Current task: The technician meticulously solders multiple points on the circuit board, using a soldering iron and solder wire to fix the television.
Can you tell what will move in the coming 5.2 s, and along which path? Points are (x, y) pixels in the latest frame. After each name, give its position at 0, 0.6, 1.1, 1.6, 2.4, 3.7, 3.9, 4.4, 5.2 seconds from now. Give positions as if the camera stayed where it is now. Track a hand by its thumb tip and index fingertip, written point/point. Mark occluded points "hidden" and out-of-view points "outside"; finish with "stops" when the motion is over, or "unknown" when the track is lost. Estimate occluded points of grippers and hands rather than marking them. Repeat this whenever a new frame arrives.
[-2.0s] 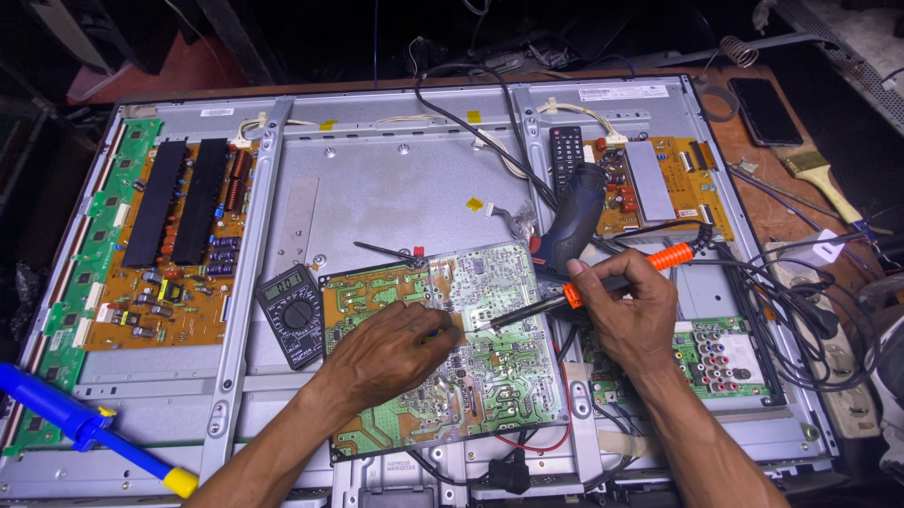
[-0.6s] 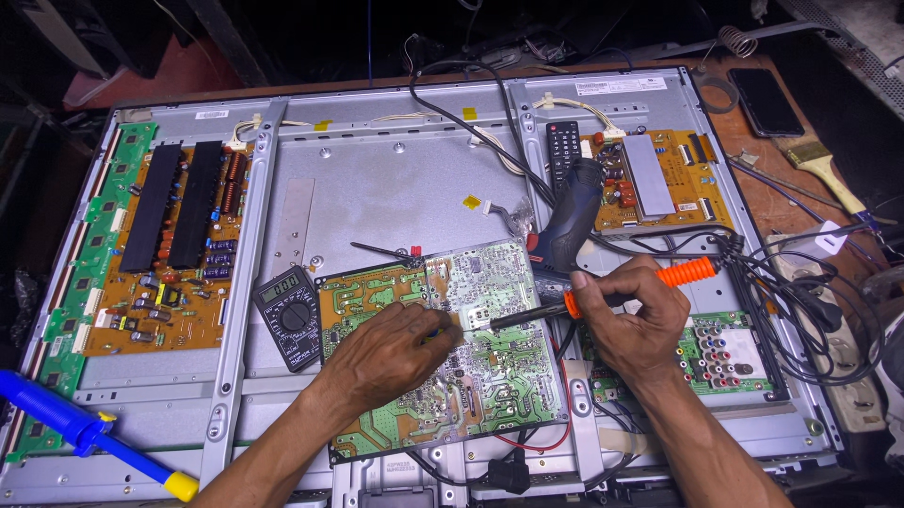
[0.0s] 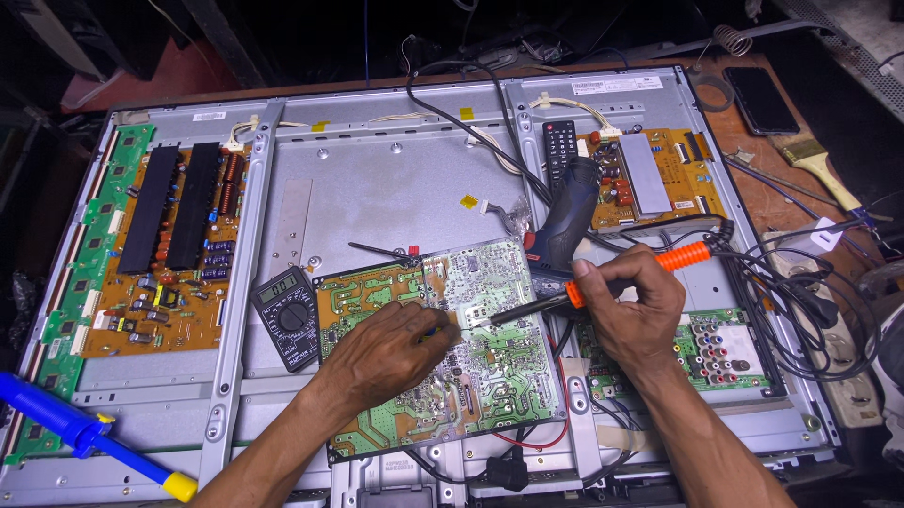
orange and black soldering iron: (590, 288) (582, 285) (580, 286) (582, 290) (590, 329) stops
left hand: (441, 335)/(450, 337) (440, 335)/(449, 339) (443, 335)/(449, 339) (425, 318)/(425, 319) (372, 285)/(378, 283) (403, 320)/(408, 320) stops
right hand: (581, 263)/(593, 277) (576, 258)/(588, 273) (573, 258)/(585, 274) (573, 267)/(586, 282) (581, 331)/(598, 322) (586, 329)/(601, 324) stops

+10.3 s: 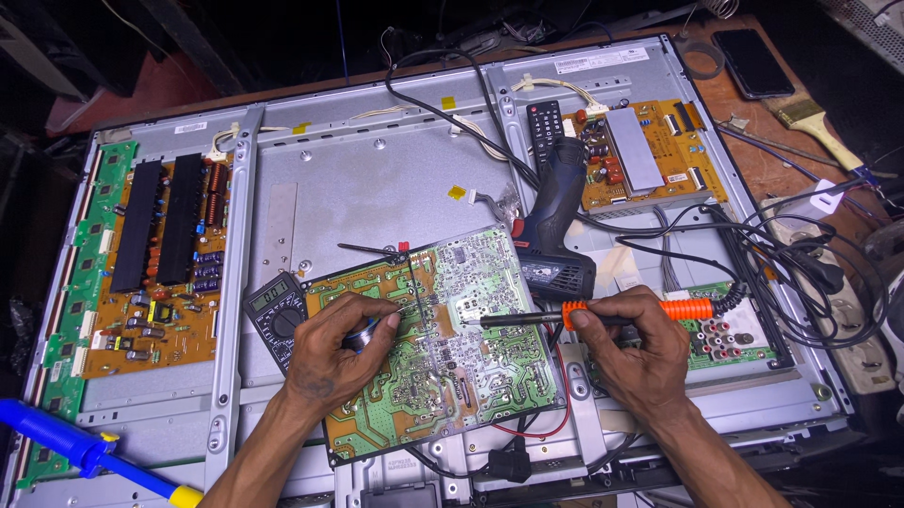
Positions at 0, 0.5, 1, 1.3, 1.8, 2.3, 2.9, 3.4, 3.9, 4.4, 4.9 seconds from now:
orange and black soldering iron: (585, 315) (584, 315) (587, 313) (586, 313) (588, 316) (585, 315) (583, 315) (596, 311) (544, 225) (473, 264) (451, 278)
small blue solder wire spool: (360, 334) (359, 334) (357, 334) (359, 334) (360, 335) (359, 336) (360, 336) (354, 331) (305, 321) (386, 372) (399, 375)
left hand: (397, 312)/(402, 313) (395, 311)/(402, 312) (394, 311)/(401, 312) (396, 311)/(401, 313) (393, 312)/(400, 314) (395, 313)/(401, 315) (394, 313)/(399, 315) (389, 309)/(394, 311) (331, 286)/(331, 280) (422, 350)/(431, 346) (417, 337)/(423, 328)
right hand: (578, 314)/(592, 305) (579, 313)/(592, 305) (581, 310)/(594, 301) (580, 311)/(593, 303) (582, 311)/(595, 302) (580, 311)/(594, 302) (578, 312)/(591, 303) (594, 308)/(606, 300) (552, 240)/(562, 211) (463, 314)/(492, 255) (437, 329)/(466, 268)

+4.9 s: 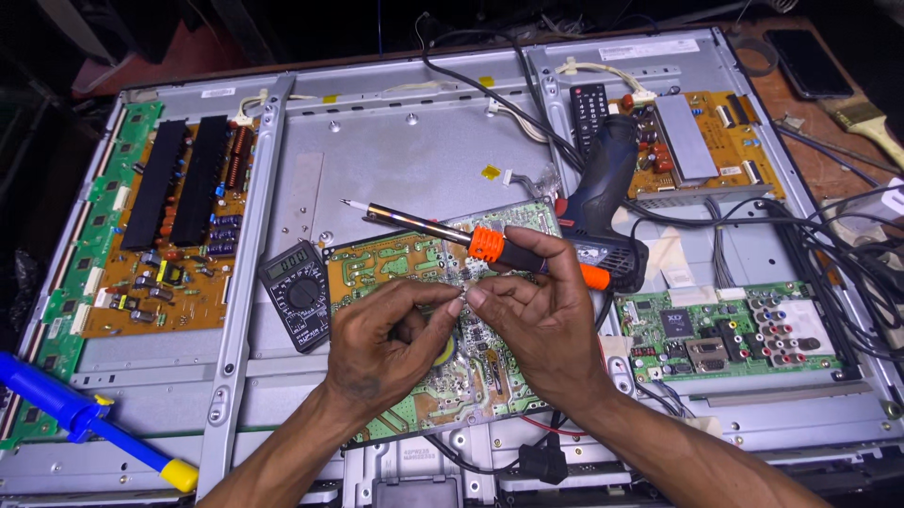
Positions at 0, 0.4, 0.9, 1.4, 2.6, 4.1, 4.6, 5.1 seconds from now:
orange and black soldering iron: (492, 247) (506, 236) (514, 231) (566, 213) (565, 264) stops
small blue solder wire spool: (432, 344) (431, 339) (407, 334) hidden hidden hidden hidden hidden
left hand: (455, 303)/(462, 293) (465, 336)/(458, 296) (452, 318)/(453, 303) (397, 314)/(405, 303) (395, 324)/(403, 317) (399, 321)/(407, 318) (399, 325)/(409, 318) (410, 329)/(412, 309)
right hand: (474, 300)/(507, 238) (487, 288)/(522, 228) (497, 284)/(532, 227) (556, 225)/(585, 194) (552, 258)/(568, 252) (554, 253)/(568, 248) (554, 252)/(570, 245) (557, 251)/(571, 253)

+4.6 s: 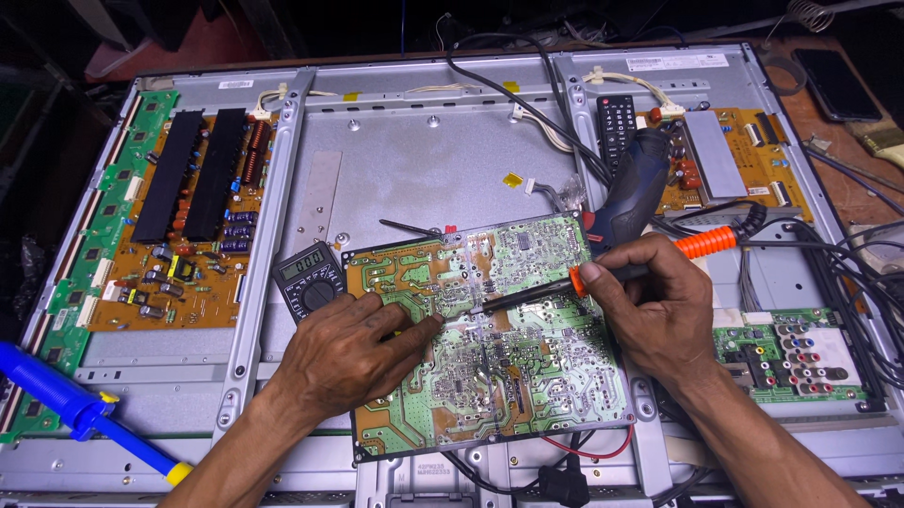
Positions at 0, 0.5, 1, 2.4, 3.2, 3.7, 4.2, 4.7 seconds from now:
left hand: (423, 337)/(432, 329) (433, 341)/(437, 321) (432, 340)/(436, 322) (435, 340)/(439, 322) (436, 338)/(438, 322) (420, 328)/(426, 312) (433, 339)/(433, 322) (436, 338)/(436, 324)

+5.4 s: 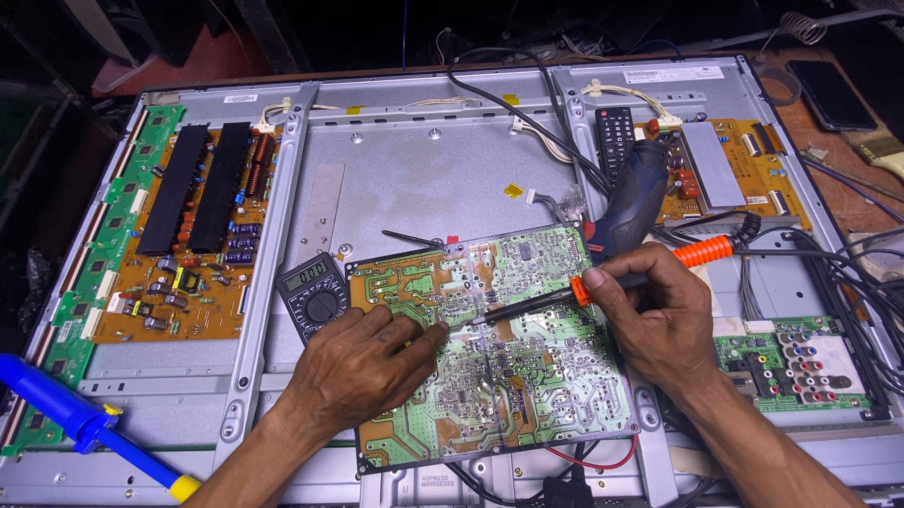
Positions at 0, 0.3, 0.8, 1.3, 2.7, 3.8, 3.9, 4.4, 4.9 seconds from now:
left hand: (438, 349)/(441, 331) (438, 349)/(442, 331) (439, 349)/(442, 332) (438, 350)/(442, 332) (433, 346)/(436, 325) (411, 330)/(406, 336) stops

